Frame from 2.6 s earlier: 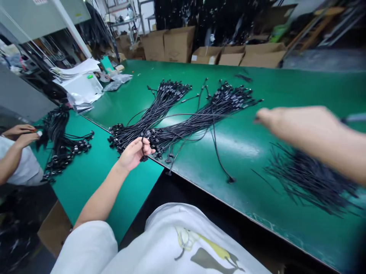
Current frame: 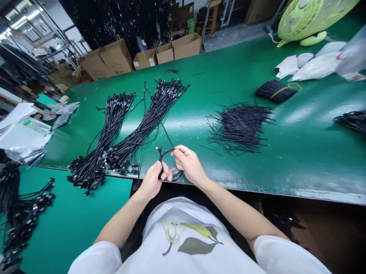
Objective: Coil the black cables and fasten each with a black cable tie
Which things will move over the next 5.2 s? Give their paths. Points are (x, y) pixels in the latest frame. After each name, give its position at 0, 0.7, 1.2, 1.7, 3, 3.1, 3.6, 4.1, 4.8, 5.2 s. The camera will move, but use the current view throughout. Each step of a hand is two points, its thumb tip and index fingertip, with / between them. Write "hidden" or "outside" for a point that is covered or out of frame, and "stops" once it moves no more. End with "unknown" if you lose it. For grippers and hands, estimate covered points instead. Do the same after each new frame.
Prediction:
black cable: (169, 158) (170, 165) (179, 167) (183, 162) (203, 171) (202, 170) (195, 156) (187, 168) (188, 155) (187, 157)
black cable tie: hidden hidden hidden hidden (272, 127) (283, 125) (196, 164) hidden hidden (189, 160)
left hand: (159, 158)/(165, 171) (165, 167)/(172, 177) (183, 181)/(182, 185) (180, 169)/(182, 179) (201, 173)/(201, 181) (202, 171)/(202, 179) (193, 160)/(198, 158) (188, 173)/(195, 173) (187, 171)/(186, 155) (180, 161)/(188, 161)
right hand: (173, 151)/(173, 156) (179, 156)/(178, 169) (185, 150)/(174, 161) (192, 159)/(185, 154) (276, 127)/(272, 128) (288, 126)/(281, 127) (198, 166)/(197, 168) (191, 178)/(189, 179) (189, 163)/(188, 166) (187, 153)/(189, 161)

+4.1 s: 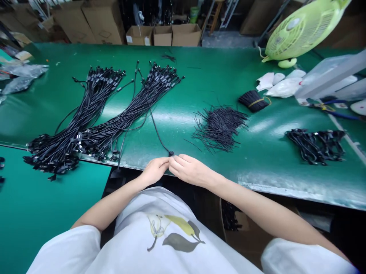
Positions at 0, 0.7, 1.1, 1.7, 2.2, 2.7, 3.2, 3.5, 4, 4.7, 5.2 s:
black cable: (171, 158) (173, 147) (173, 148) (172, 148) (165, 143) (195, 153) (355, 134) (330, 130) (311, 133) hidden hidden
black cable: (154, 126) (154, 126) (154, 126) (154, 126) (154, 126) (154, 126) (154, 126) (156, 125) (156, 120) (152, 123) (145, 125)
black cable tie: hidden hidden (175, 151) (172, 154) (165, 148) hidden hidden hidden hidden hidden hidden
left hand: (171, 164)/(178, 164) (170, 161)/(171, 146) (166, 151)/(173, 152) (171, 160)/(170, 165) (171, 149)/(170, 138) (193, 168)/(192, 156) (172, 157)/(171, 147) (172, 155)/(170, 148) (169, 156)/(161, 154) (152, 146)/(153, 143) (108, 125)/(111, 121)
right hand: (174, 168)/(171, 169) (173, 154)/(172, 157) (174, 144)/(174, 152) (175, 151)/(176, 158) (180, 153)/(178, 159) (194, 148)/(190, 148) (339, 133)/(337, 132) (328, 128)/(315, 121) (324, 131)/(303, 122) unknown

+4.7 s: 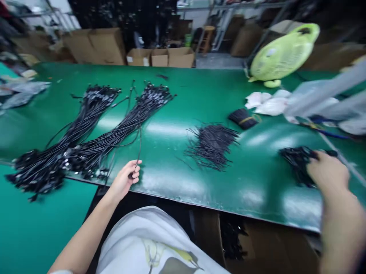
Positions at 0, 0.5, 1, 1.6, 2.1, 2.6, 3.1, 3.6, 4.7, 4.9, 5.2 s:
black cable: hidden hidden (102, 132) (115, 129) (99, 93) (133, 128) (162, 133) (152, 134) (126, 151) (130, 148) (131, 150)
left hand: (137, 166)/(140, 162) (95, 143)/(99, 138) (89, 133)/(94, 135) (93, 139)/(98, 135) (21, 112)/(28, 117) (93, 143)/(105, 145) (95, 155)/(96, 158) (99, 155)/(104, 160) (93, 161)/(105, 158) (103, 163)/(111, 165) (120, 158)/(127, 156)

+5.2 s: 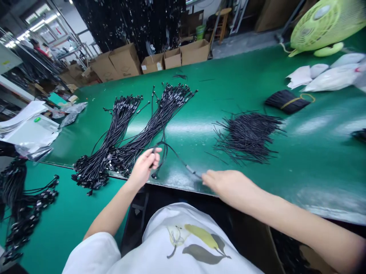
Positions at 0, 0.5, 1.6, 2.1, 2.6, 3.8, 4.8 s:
black cable: (165, 147) (183, 164) (192, 184) (200, 182) (207, 181) (201, 172) (189, 186)
black cable tie: hidden hidden hidden hidden hidden (258, 126) (189, 181)
left hand: (157, 154)/(161, 152) (178, 165)/(180, 172) (194, 193)/(197, 204) (203, 189)/(201, 197) (206, 181)/(206, 188) (200, 173)/(199, 180) (194, 183)/(189, 188)
right hand: (205, 179)/(208, 182) (188, 158)/(188, 160) (194, 166)/(185, 174) (208, 158)/(197, 168) (211, 158)/(206, 159) (262, 126)/(258, 127) (197, 186)/(196, 193)

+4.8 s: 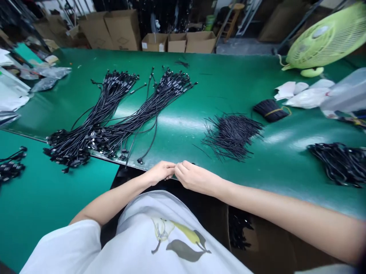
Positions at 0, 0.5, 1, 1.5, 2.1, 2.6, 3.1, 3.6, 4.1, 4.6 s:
black cable: (173, 173) (176, 150) (168, 162) (182, 150) (218, 155) hidden hidden hidden hidden hidden
black cable: hidden hidden hidden hidden hidden hidden (124, 121) (125, 107) (76, 55) (107, 54)
black cable tie: (174, 168) (174, 151) (169, 159) (178, 157) hidden hidden hidden hidden hidden hidden
left hand: (178, 171)/(173, 175) (173, 150)/(181, 151) (163, 143)/(176, 162) (180, 159)/(182, 149) (207, 167)/(209, 157) (151, 160)/(153, 152) (116, 117)/(116, 118) (83, 115)/(91, 117) (34, 141)/(43, 145) (68, 134)/(78, 140)
right hand: (181, 174)/(179, 180) (176, 153)/(175, 157) (176, 158)/(175, 164) (178, 157)/(180, 165) (218, 164)/(218, 154) unknown

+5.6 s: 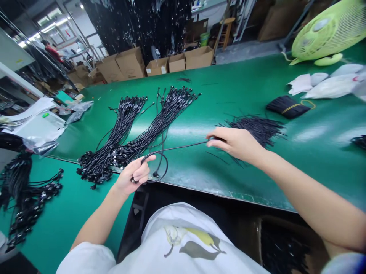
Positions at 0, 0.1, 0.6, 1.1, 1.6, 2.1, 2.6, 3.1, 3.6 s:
black cable: (163, 151) (157, 145) (169, 156) (177, 165) (177, 167) (185, 176) (189, 177) (191, 189) (195, 187)
left hand: (142, 160)/(151, 159) (135, 156)/(142, 154) (165, 158)/(171, 157) (172, 161)/(175, 171) (167, 165)/(174, 174) (183, 184)/(181, 196) (186, 178)/(190, 192) (194, 188)/(189, 195) (196, 189)/(192, 194)
right hand: (207, 142)/(205, 141) (213, 144)/(209, 142) (182, 190)/(190, 191) (181, 158)/(179, 158) (190, 158)/(183, 169) (190, 158)/(183, 166) (200, 151)/(189, 158) (190, 192)/(193, 190) (199, 190)/(199, 191)

